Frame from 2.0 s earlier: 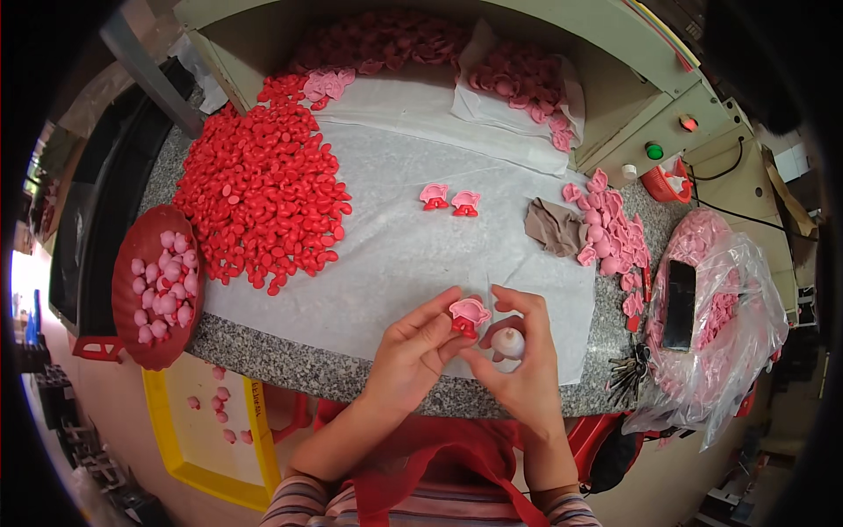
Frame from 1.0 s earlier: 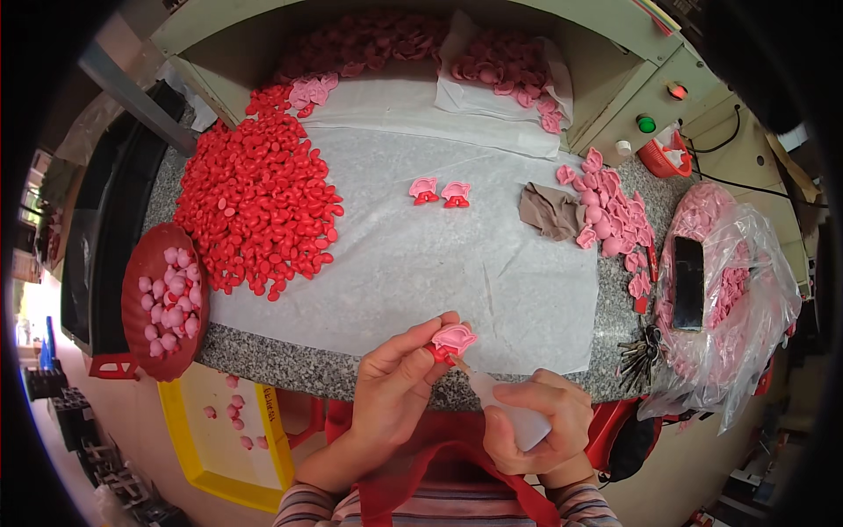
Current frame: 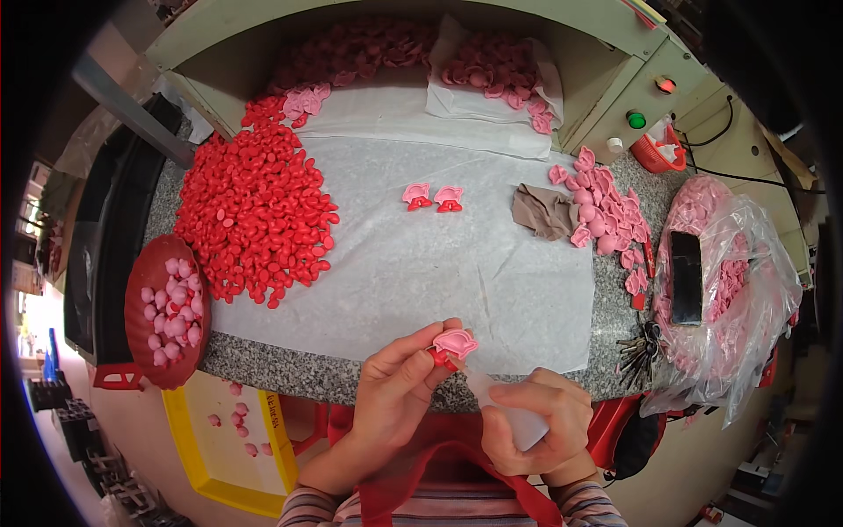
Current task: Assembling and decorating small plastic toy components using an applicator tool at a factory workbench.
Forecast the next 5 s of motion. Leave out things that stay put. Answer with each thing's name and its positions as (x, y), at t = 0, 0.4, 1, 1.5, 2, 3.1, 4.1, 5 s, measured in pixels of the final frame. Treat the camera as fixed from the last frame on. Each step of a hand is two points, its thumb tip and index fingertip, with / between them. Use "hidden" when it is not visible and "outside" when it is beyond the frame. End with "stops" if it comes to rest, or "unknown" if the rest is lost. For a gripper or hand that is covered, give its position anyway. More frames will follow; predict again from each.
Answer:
translucent glue bottle: (510, 412) (510, 412) (524, 399) (529, 399) (526, 398) (508, 409) (520, 418) (508, 419)
pink toy body with red feet: (453, 347) (453, 347) (444, 347) (438, 344) (434, 341) (430, 338) (433, 341) hidden
left hand: (424, 356)/(436, 323) (424, 358)/(437, 324) (418, 359)/(426, 324) (406, 354)/(417, 320) stops
right hand: (487, 405)/(505, 385) (487, 404)/(506, 384) (506, 390)/(525, 377) (512, 389)/(530, 376) (508, 389)/(526, 375) (492, 399)/(506, 387) (495, 411)/(513, 391) (485, 413)/(500, 392)

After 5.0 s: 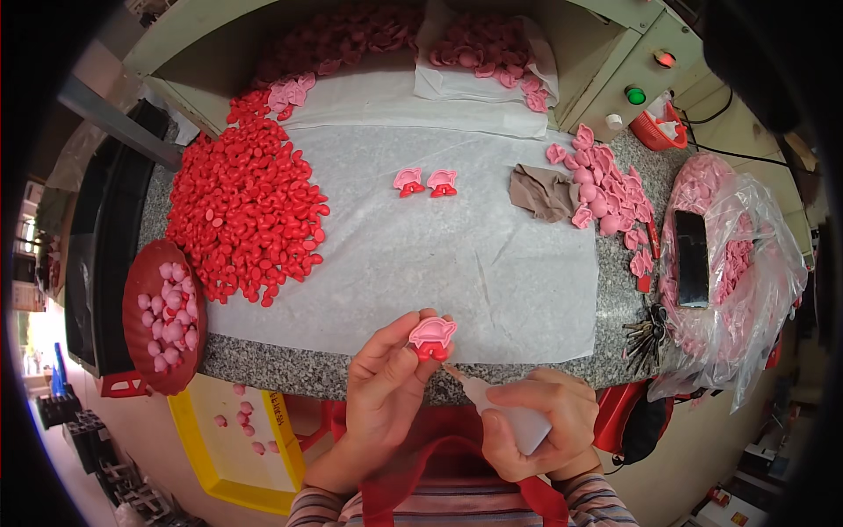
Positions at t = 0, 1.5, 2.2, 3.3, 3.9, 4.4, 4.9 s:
translucent glue bottle: (511, 415) (511, 412) (513, 414) (635, 278) (549, 316) (521, 394) (522, 402)
pink toy body with red feet: hidden hidden hidden (437, 341) (450, 341) (460, 344) (462, 353)
pink toy shell half: (639, 265) (639, 265) (639, 265) (631, 263) (525, 305) (467, 350) (460, 361)
right hand: (486, 409)/(502, 388) (485, 408)/(501, 384) (487, 408)/(503, 385) (615, 267)/(623, 265) (534, 313)/(531, 296) (475, 367)/(486, 338) (474, 372)/(487, 349)

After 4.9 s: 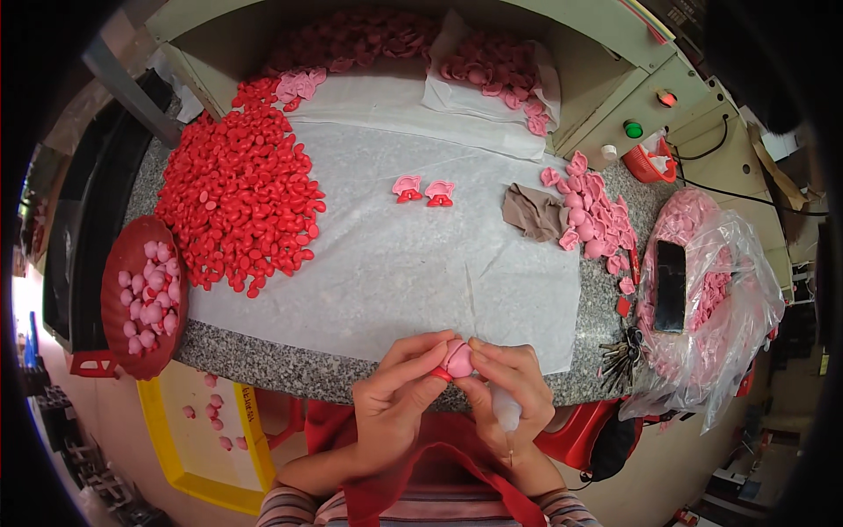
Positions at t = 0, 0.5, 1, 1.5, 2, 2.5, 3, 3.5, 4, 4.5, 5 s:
translucent glue bottle: (506, 408) (502, 420) (491, 432) (472, 445) (473, 441) (502, 385) (518, 371) (492, 341) (480, 381) (494, 355) (492, 355)
pink toy body with red feet: (449, 358) (454, 362) (450, 369) (440, 378) (434, 377) (433, 368) (448, 374) (441, 363) (441, 342) (445, 366) (447, 369)
pink toy shell half: (460, 361) (461, 363) (455, 370) (448, 378) (442, 377) (445, 368) (460, 375) (453, 362) (450, 334) (452, 359) (455, 362)
left hand: (440, 380)/(445, 348) (448, 386)/(457, 358) (447, 393)/(447, 371) (431, 393)/(430, 379) (421, 391)/(422, 380) (408, 370)/(415, 353) (436, 389)/(442, 348) (437, 378)/(440, 336) (412, 343)/(433, 316) (412, 354)/(452, 348) (423, 360)/(455, 353)
right hand: (459, 378)/(474, 355) (456, 379)/(475, 364) (454, 383)/(471, 378) (451, 396)/(454, 387) (442, 395)/(452, 381) (445, 385)/(459, 366) (461, 389)/(476, 372) (447, 355)/(458, 349) (433, 381)/(461, 344) (464, 374)/(441, 342) (461, 378)/(444, 356)

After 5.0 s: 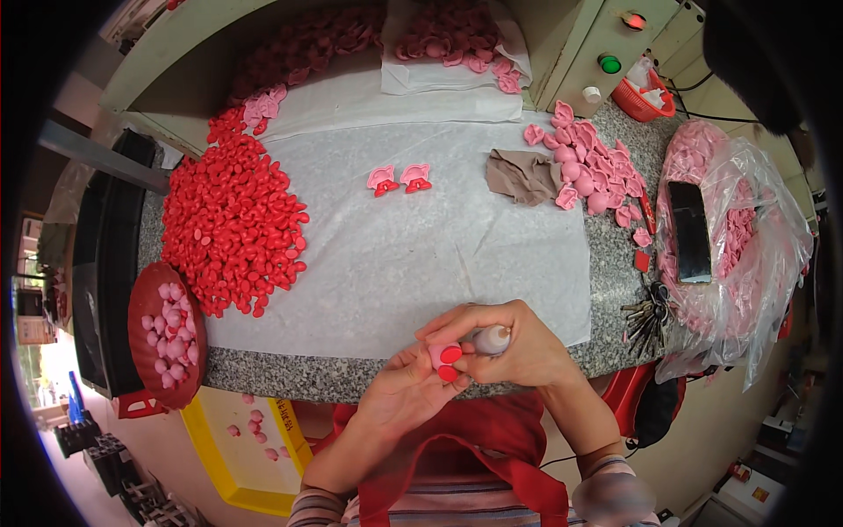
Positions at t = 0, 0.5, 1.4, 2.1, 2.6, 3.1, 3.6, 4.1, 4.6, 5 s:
translucent glue bottle: (491, 340) (486, 361) (492, 378) (487, 390) (484, 397) (492, 378) (480, 369) (479, 363) (491, 355) (490, 363)
pink toy body with red feet: (445, 360) (441, 377) (443, 390) (426, 380) (420, 381) (428, 365) (429, 366) (429, 358) (434, 349) (446, 363)
pink toy shell half: (439, 356) (436, 370) (443, 385) (421, 380) (415, 381) (421, 366) (423, 368) (424, 361) (429, 352) (445, 368)
left hand: (417, 355)/(453, 342) (415, 359)/(461, 346) (422, 384)/(463, 364) (424, 392)/(416, 362) (423, 398)/(414, 367) (433, 392)/(415, 363) (431, 373)/(418, 355) (429, 367)/(422, 352) (432, 369)/(421, 339) (425, 374)/(431, 350)
right hand: (461, 368)/(438, 348) (454, 380)/(438, 364) (460, 397)/(458, 376) (435, 398)/(441, 368) (425, 397)/(438, 374) (439, 379)/(439, 348) (440, 373)/(424, 345) (440, 365)/(425, 343) (444, 358)/(438, 316) (453, 372)/(436, 337)

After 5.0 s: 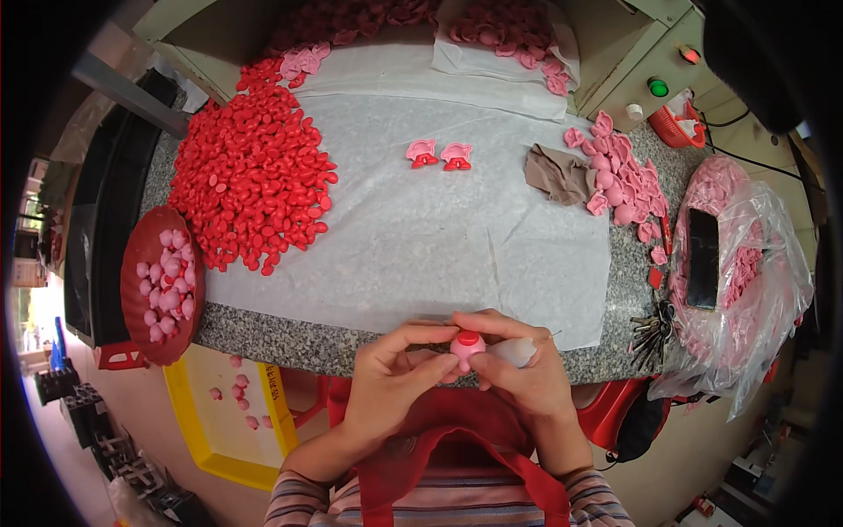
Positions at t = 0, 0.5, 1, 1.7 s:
translucent glue bottle: (512, 352) (519, 358) (512, 353) (505, 380)
pink toy body with red feet: (468, 347) (467, 352) (465, 346) (454, 360)
left hand: (444, 355)/(455, 331) (450, 362)/(457, 335) (450, 357)/(456, 328) (447, 381)/(453, 338)
right hand: (474, 357)/(461, 318) (481, 363)/(463, 321) (475, 360)/(457, 321) (457, 376)/(465, 343)

